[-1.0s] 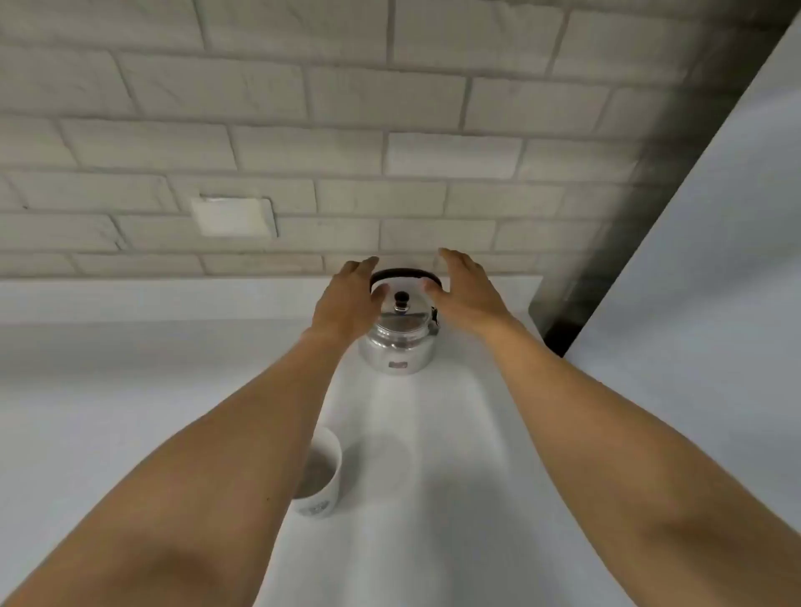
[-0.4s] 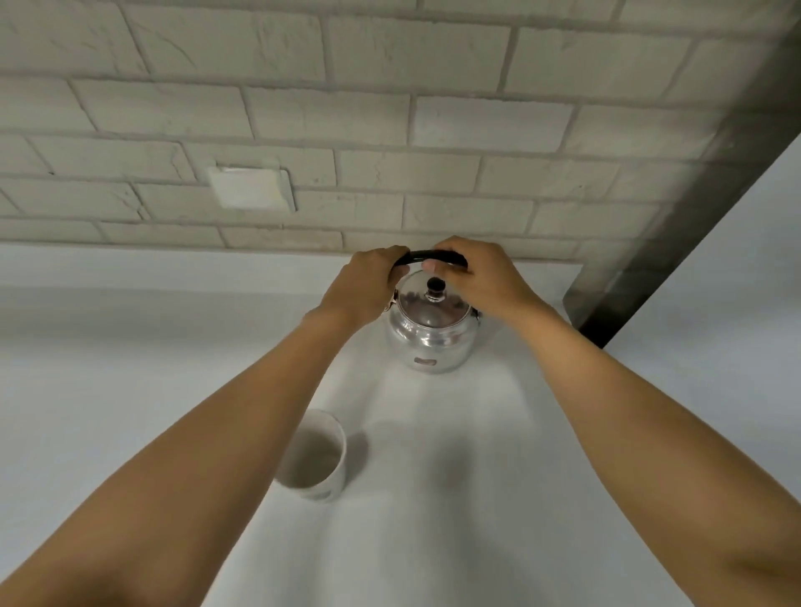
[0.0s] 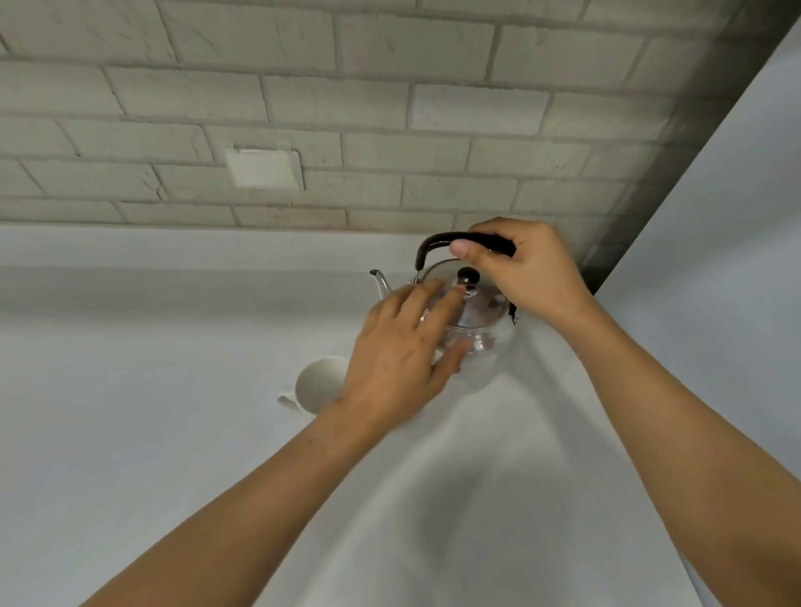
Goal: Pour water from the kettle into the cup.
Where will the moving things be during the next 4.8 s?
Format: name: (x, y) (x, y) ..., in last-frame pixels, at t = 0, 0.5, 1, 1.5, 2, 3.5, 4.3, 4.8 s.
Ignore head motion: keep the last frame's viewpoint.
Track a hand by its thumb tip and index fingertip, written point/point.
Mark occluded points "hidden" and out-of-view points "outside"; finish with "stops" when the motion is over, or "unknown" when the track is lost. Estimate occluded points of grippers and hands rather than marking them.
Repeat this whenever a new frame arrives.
silver kettle with black handle: (466, 319) (457, 382) (460, 397) (462, 386) (462, 380) (472, 373) (471, 371) (464, 368)
left hand: (459, 339)/(448, 294) (471, 400)/(435, 332) (460, 412)/(422, 349) (450, 391)/(413, 337) (445, 384)/(411, 333) (451, 375)/(422, 328) (449, 372)/(420, 327) (442, 372)/(415, 331)
right hand: (455, 240)/(457, 240) (437, 303)/(436, 290) (384, 335)/(386, 314) (344, 330)/(352, 307) (329, 333)/(340, 306) (330, 329)/(348, 297) (328, 329)/(343, 291) (325, 328)/(337, 292)

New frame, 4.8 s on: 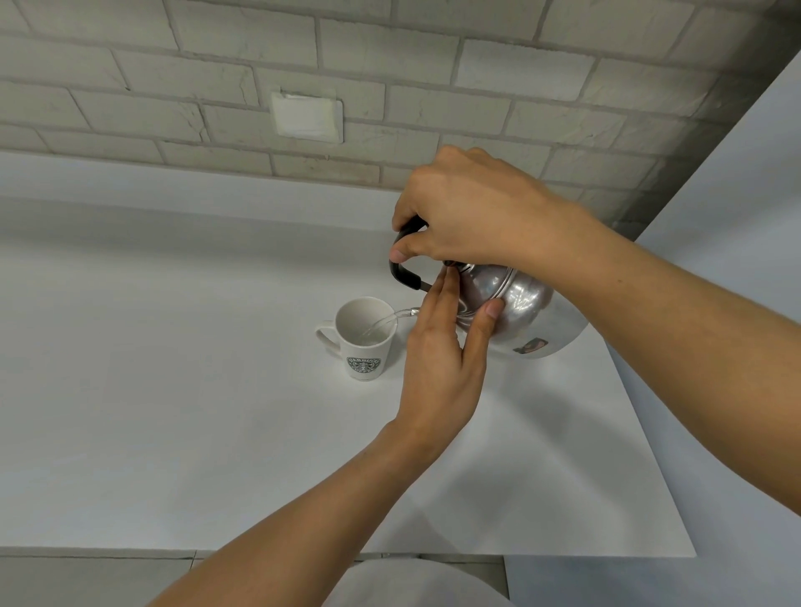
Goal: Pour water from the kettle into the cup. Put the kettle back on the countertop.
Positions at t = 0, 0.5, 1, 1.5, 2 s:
silver kettle with black handle: (509, 294) (492, 313) (496, 307) (460, 244) (441, 236)
left hand: (489, 296)/(461, 265) (488, 321)/(463, 275) (460, 244)/(464, 230) (435, 196)/(436, 190) (419, 194)/(422, 193)
right hand: (387, 249)/(394, 222) (428, 244)/(431, 223) (495, 235)/(496, 226) (502, 209)/(495, 198) (476, 202)/(467, 198)

